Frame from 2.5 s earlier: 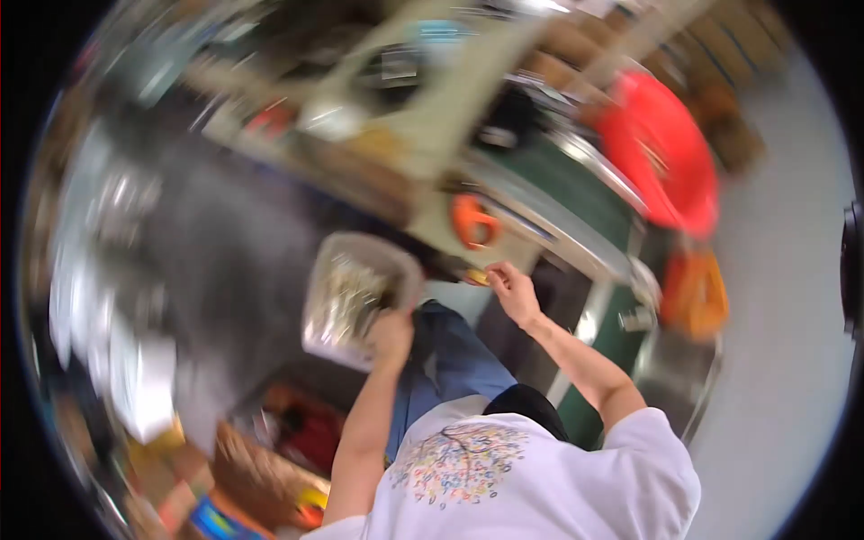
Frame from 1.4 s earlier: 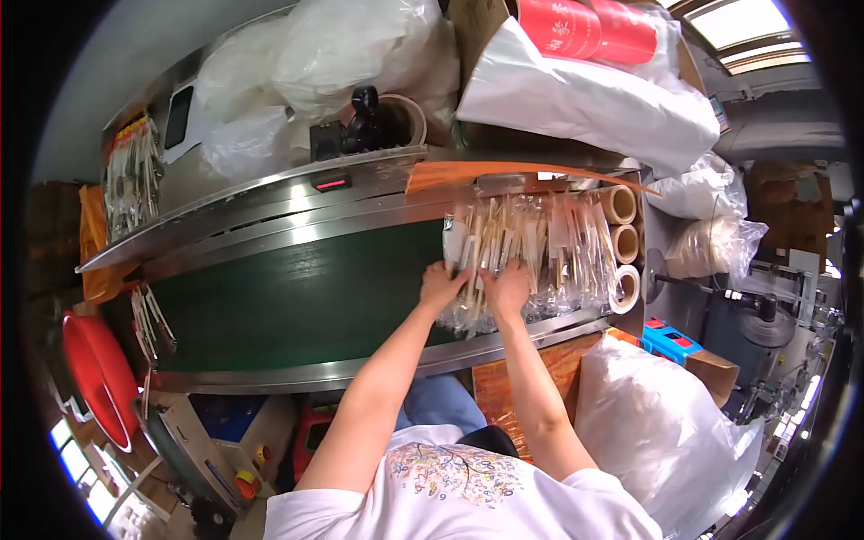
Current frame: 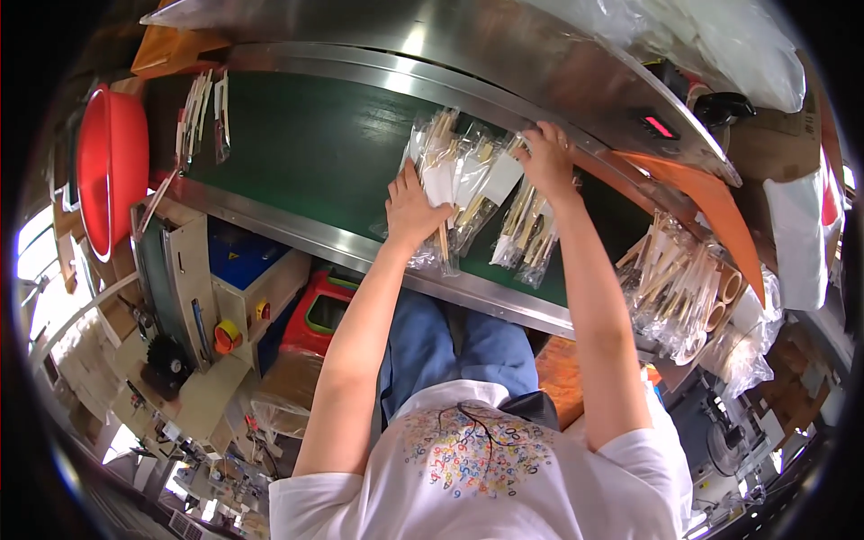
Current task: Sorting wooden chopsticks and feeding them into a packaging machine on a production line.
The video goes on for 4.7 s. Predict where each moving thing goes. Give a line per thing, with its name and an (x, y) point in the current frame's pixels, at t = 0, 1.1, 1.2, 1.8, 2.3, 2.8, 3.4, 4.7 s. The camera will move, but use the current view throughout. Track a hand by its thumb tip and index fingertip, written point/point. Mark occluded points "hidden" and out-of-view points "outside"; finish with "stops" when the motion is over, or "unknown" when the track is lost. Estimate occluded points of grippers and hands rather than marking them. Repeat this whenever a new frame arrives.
large bundle of wrapped chopstick sets: (459, 189) (492, 197) (492, 197) (492, 197) (492, 197) (492, 197) (492, 197) (515, 177)
clear chopstick packet with napkin: hidden (390, 181) (256, 144) hidden hidden hidden hidden hidden
single wrapped chopstick set: hidden hidden hidden hidden outside outside (323, 28) hidden
left hand: (448, 208)/(405, 161) (387, 202)/(399, 185) (250, 171)/(253, 151) (172, 189)/(163, 180) (192, 147)/(181, 124) (227, 66)/(239, 48) (245, 120)/(305, 66) (522, 178)/(495, 144)
right hand: (525, 144)/(533, 131) (388, 247)/(386, 236) (287, 153)/(290, 148) outside outside outside (314, 130)/(330, 106) (529, 171)/(554, 171)

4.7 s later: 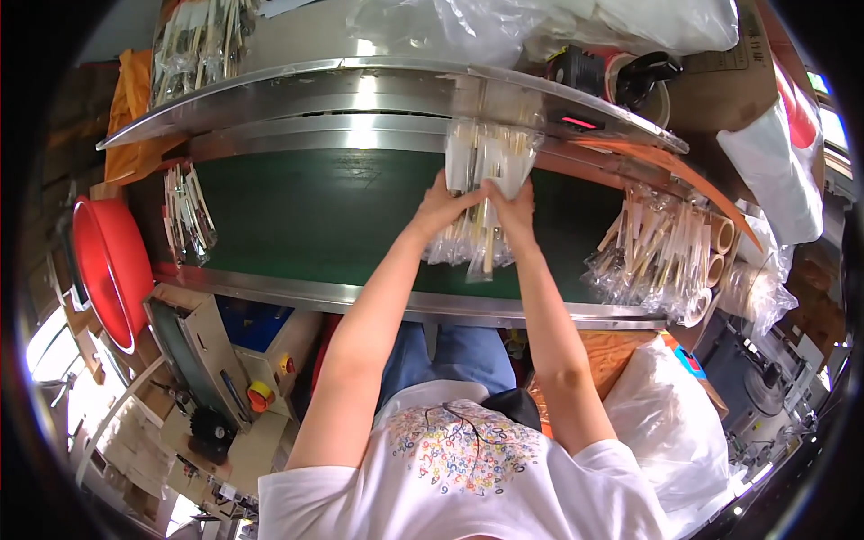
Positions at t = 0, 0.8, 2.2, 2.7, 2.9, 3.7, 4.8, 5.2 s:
large bundle of wrapped chopstick sets: (479, 196) (408, 218) (362, 221) (371, 216) (370, 217) (361, 223) (348, 226) (339, 229)
left hand: (483, 197)/(454, 168) (441, 229)/(405, 194) (381, 224)/(330, 209) (360, 232)/(309, 220) (352, 232)/(306, 217) (345, 245)/(319, 240) (334, 250)/(314, 246) (335, 250)/(314, 242)
right hand: (491, 186)/(519, 176) (496, 210)/(498, 209) (485, 202)/(515, 191) (465, 207)/(492, 196) (406, 218)/(428, 208) (421, 196)/(431, 198) (437, 205)/(468, 195) (408, 200)/(421, 195)

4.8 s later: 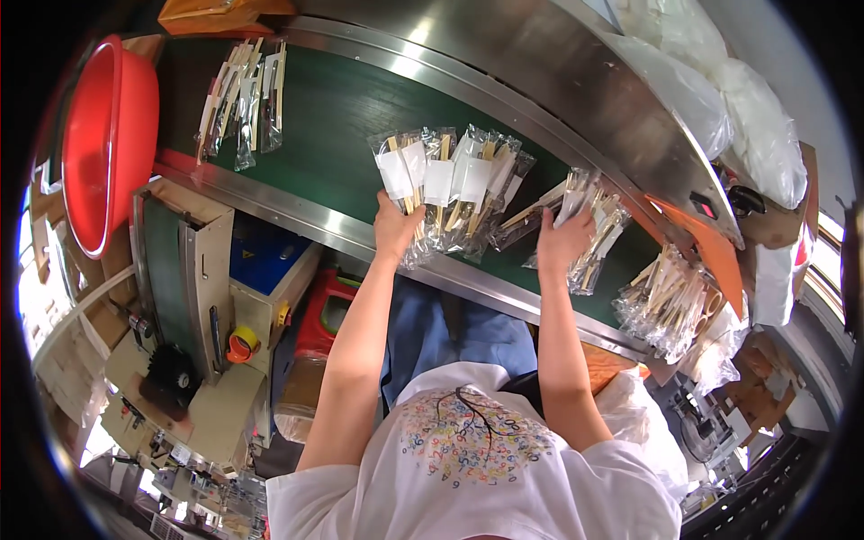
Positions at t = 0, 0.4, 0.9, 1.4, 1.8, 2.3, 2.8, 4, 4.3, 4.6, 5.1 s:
large bundle of wrapped chopstick sets: (450, 189) (438, 189) (417, 191) (362, 205) (374, 209) (418, 212) (430, 218) (438, 222) (455, 219) (455, 207) (512, 202)
left hand: (424, 208)/(393, 194) (425, 208)/(396, 191) (420, 208)/(394, 191) (376, 217)/(362, 200) (385, 227)/(374, 208) (424, 245)/(411, 208) (442, 249)/(429, 210) (461, 241)/(469, 226) (477, 243)/(478, 236) (475, 227)/(474, 222) (523, 242)/(514, 219)
right hand: (547, 206)/(576, 209) (509, 188)/(518, 187) (501, 184)/(537, 175) (494, 186)/(522, 177) (471, 193)/(484, 168) (463, 219)/(464, 210) (475, 226)/(504, 203) (495, 226)/(492, 216) (510, 210)/(514, 201) (497, 202)/(494, 202) (543, 234)/(553, 227)

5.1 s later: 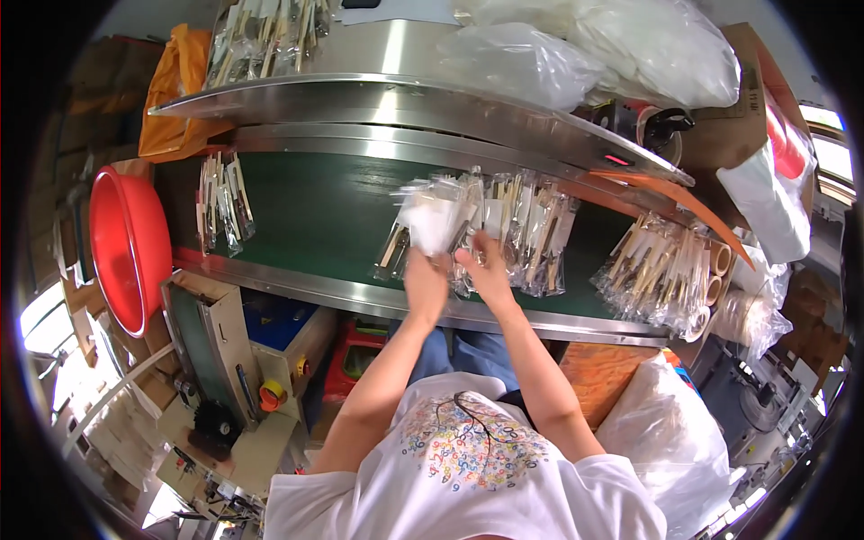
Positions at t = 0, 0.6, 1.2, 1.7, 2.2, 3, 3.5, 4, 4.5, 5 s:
large bundle of wrapped chopstick sets: (435, 227) (467, 235) (516, 203) (413, 329) (325, 454) (359, 424) (356, 449) stops
left hand: (453, 260)/(441, 241) (425, 240)/(377, 218) (510, 180)/(475, 169) (374, 347)/(392, 328) (337, 468)/(331, 448) (370, 419)/(366, 431) (408, 468)/(403, 467) (381, 493)/(377, 494) (337, 474)/(331, 470) (326, 444)/(317, 436)
right hand: (469, 247)/(484, 237) (522, 219)/(567, 219) (558, 183)/(546, 179) (406, 279)/(403, 283) (329, 472)/(332, 452) (345, 412)/(358, 437) (353, 437)/(350, 439) (297, 468)/(299, 465) (247, 439)/(252, 439) (251, 450)/(256, 444)

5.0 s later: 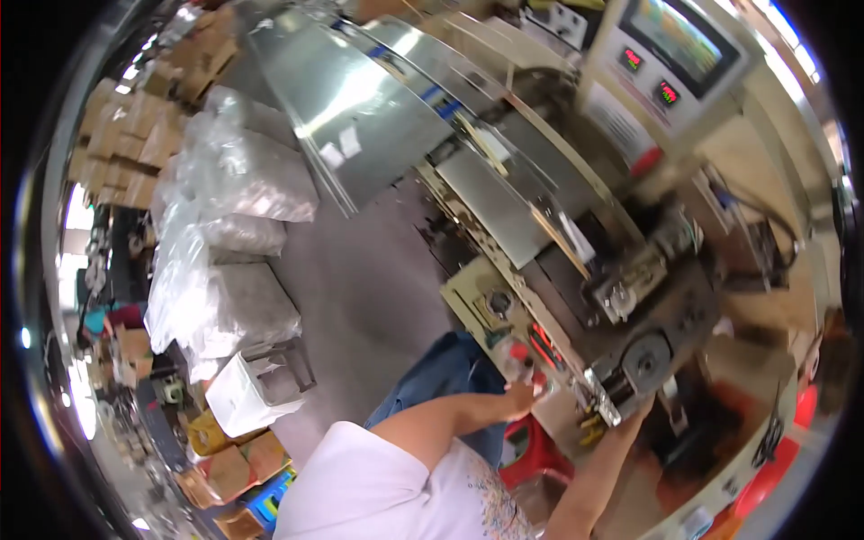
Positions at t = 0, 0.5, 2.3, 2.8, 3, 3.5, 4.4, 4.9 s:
small bundle of wrapped chopstick sets: (680, 529) (680, 529) (680, 529) (680, 529) (680, 529) (680, 529) outside outside
left hand: (524, 399)/(540, 390) (523, 382)/(524, 380) (608, 500)/(635, 488) (631, 505)/(633, 473) (622, 539)/outside outside (649, 539)/(660, 531) outside
right hand: (651, 367)/(638, 354) (656, 385)/(652, 382) (456, 531)/(457, 528) outside outside outside outside outside

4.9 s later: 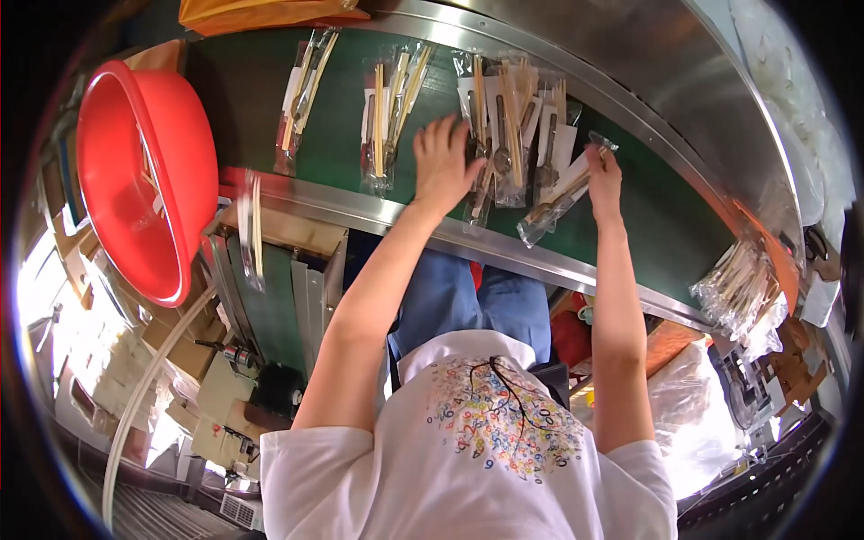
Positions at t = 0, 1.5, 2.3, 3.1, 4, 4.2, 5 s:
small bundle of wrapped chopstick sets: (513, 135) (548, 149) (548, 149) (548, 149) (732, 285) (738, 290) (738, 290)
single wrapped chopstick set: hidden hidden outside (610, 157) hidden hidden hidden
left hand: (478, 155)/(462, 122) (406, 188)/(396, 173) (313, 142)/(296, 110) (416, 173)/(388, 140) (564, 202)/(564, 175) (666, 255)/(673, 228) (796, 323)/(795, 309)
right hand: (589, 148)/(587, 147) (493, 196)/(489, 189) outside (580, 153)/(613, 167) (723, 297)/(726, 297) (739, 295)/(747, 313) (827, 285)/(825, 278)

